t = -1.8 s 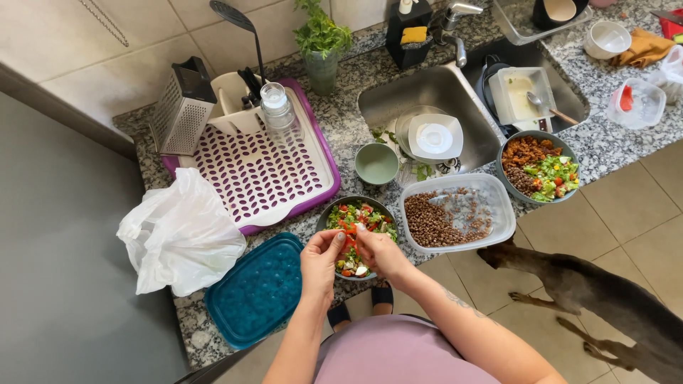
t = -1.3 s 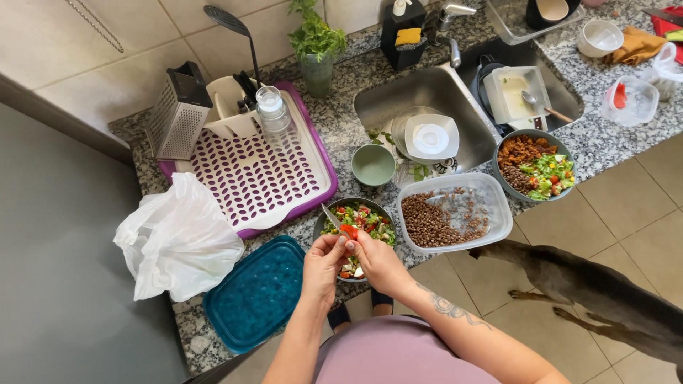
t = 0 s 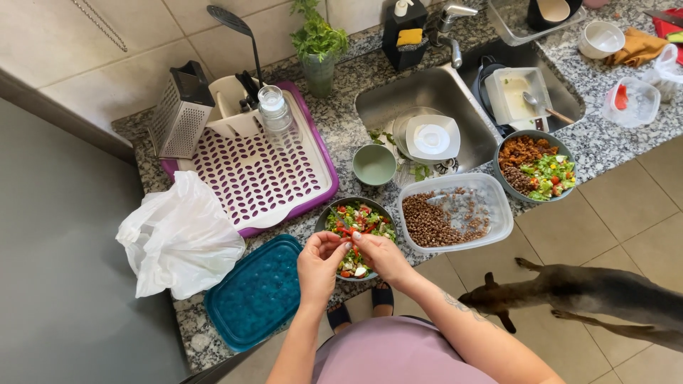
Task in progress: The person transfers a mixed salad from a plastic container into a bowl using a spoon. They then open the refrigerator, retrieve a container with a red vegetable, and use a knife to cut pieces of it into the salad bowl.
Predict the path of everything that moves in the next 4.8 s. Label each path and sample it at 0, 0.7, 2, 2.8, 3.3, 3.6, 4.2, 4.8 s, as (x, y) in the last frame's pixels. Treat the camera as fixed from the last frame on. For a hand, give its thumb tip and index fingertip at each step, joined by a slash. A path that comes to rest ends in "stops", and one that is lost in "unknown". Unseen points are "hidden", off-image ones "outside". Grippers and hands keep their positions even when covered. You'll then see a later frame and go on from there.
small knife with wooden handle: (350, 235) (341, 227) (362, 243) (365, 214) (377, 207) (396, 230) (476, 252) outside
left hand: (350, 244)/(338, 238) (351, 245)/(342, 239) (335, 242)/(333, 230) (342, 243)/(342, 232) (338, 239)/(338, 224) (345, 238)/(334, 253) (367, 239)/(352, 220) (616, 195)/(617, 188)
right hand: (355, 230)/(363, 254) (355, 232)/(346, 252) (372, 211)/(367, 256) (374, 232)/(372, 214) (382, 228)/(383, 212) (401, 235)/(397, 228) (483, 263)/(470, 248) outside

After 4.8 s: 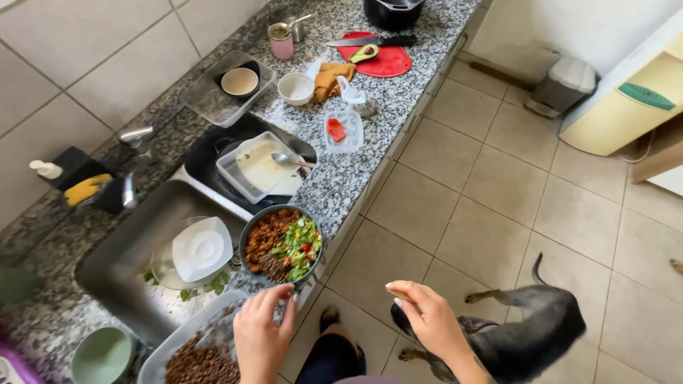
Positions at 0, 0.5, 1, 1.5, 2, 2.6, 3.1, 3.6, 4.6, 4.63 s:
small knife with wooden handle: (393, 292) (414, 142) (359, 106) (354, 106) (349, 111) (357, 112) (360, 93) (360, 72) outside outside
red bell pepper piece: hidden hidden hidden hidden (338, 123) (338, 123) (338, 123) (358, 96) outside outside
left hand: (292, 299)/(292, 290) (331, 154)/(327, 153) (341, 123)/(334, 121) (349, 126)/(341, 125) (346, 125)/(341, 127) (343, 126)/(340, 127) (338, 136)/(334, 137) (361, 101)/(359, 104) outside outside
right hand: (401, 301)/(388, 288) (430, 149)/(418, 139) (381, 106)/(364, 104) (372, 102)/(357, 104) (369, 107)/(354, 110) (379, 103)/(369, 106) (377, 85)/(364, 91) (375, 60)/(371, 71) outside outside

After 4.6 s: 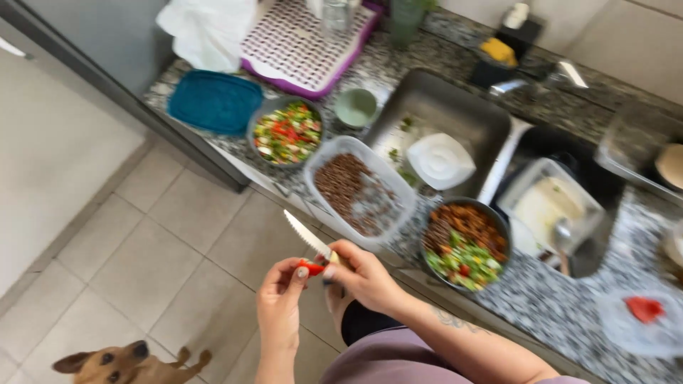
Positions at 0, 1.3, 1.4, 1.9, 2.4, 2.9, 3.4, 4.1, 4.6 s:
small knife with wooden handle: (317, 244) (254, 74) (250, 70) (250, 66) (245, 67) (257, 75) (255, 74) (256, 87) (257, 80)
red bell pepper piece: (309, 268) (250, 83) (248, 84) (246, 84) (241, 74) (245, 75) (248, 79) stops
left hand: (304, 271)/(302, 266) (250, 82)/(253, 85) (250, 83)/(252, 86) (252, 79)/(253, 85) (242, 81)/(249, 81) (244, 76)/(250, 80) (248, 82)/(249, 86) (246, 77)/(251, 82) (249, 84)/(253, 88)
right hand: (323, 273)/(322, 266) (246, 79)/(245, 101) (244, 78)/(241, 101) (246, 71)/(238, 93) (245, 72)/(244, 99) (246, 81)/(252, 106) (248, 82)/(248, 105) (266, 82)/(254, 109) (247, 86)/(254, 108)

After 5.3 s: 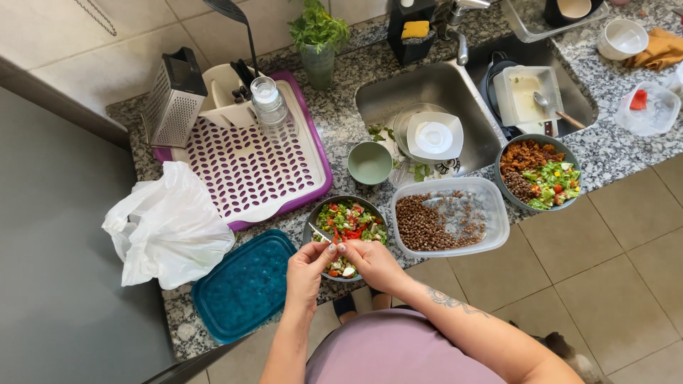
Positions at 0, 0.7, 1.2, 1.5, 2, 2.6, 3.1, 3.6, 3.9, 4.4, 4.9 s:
small knife with wooden handle: (327, 238) (340, 237) (342, 236) (331, 233) (331, 234) (346, 240) (366, 233) (378, 218) (377, 218) (479, 229) outside
left hand: (338, 243)/(337, 246) (345, 247)/(341, 243) (334, 244)/(333, 239) (336, 244)/(336, 238) (338, 245)/(338, 243) (327, 240)/(329, 235) (322, 237)/(325, 229) (345, 247)/(343, 243) (316, 237)/(314, 238) (393, 234)/(396, 215) (628, 228)/(640, 219)
right hand: (341, 241)/(336, 253) (341, 235)/(360, 264) (353, 228)/(357, 260) (342, 239)/(348, 262) (344, 241)/(348, 256) (350, 218)/(360, 256) (375, 238)/(376, 228) (393, 228)/(382, 216) (406, 231)/(387, 224) (489, 247)/(483, 230) outside

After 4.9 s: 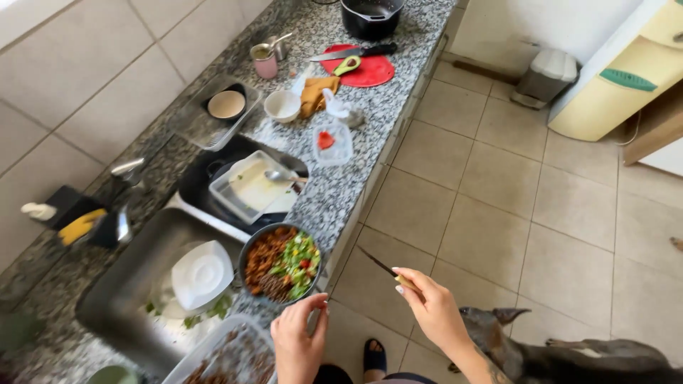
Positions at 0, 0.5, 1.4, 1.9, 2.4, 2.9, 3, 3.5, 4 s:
small knife with wooden handle: (391, 272) (439, 153) (344, 56) (336, 73) (340, 71) (342, 62) (342, 57) (343, 69) (347, 68)
left hand: (323, 313)/(326, 297) (333, 142)/(333, 143) (344, 81)/(334, 84) (350, 105)/(347, 106) (353, 96)/(344, 98) (354, 98)/(346, 100) (353, 94)/(347, 95) (356, 89)/(350, 95) (355, 97)/(351, 97)
right hand: (402, 290)/(394, 274) (432, 165)/(442, 177) (356, 79)/(355, 68) (358, 87)/(353, 79) (359, 91)/(353, 80) (359, 85)/(354, 73) (358, 81)/(354, 69) (356, 89)/(350, 83) (358, 79)/(354, 74)

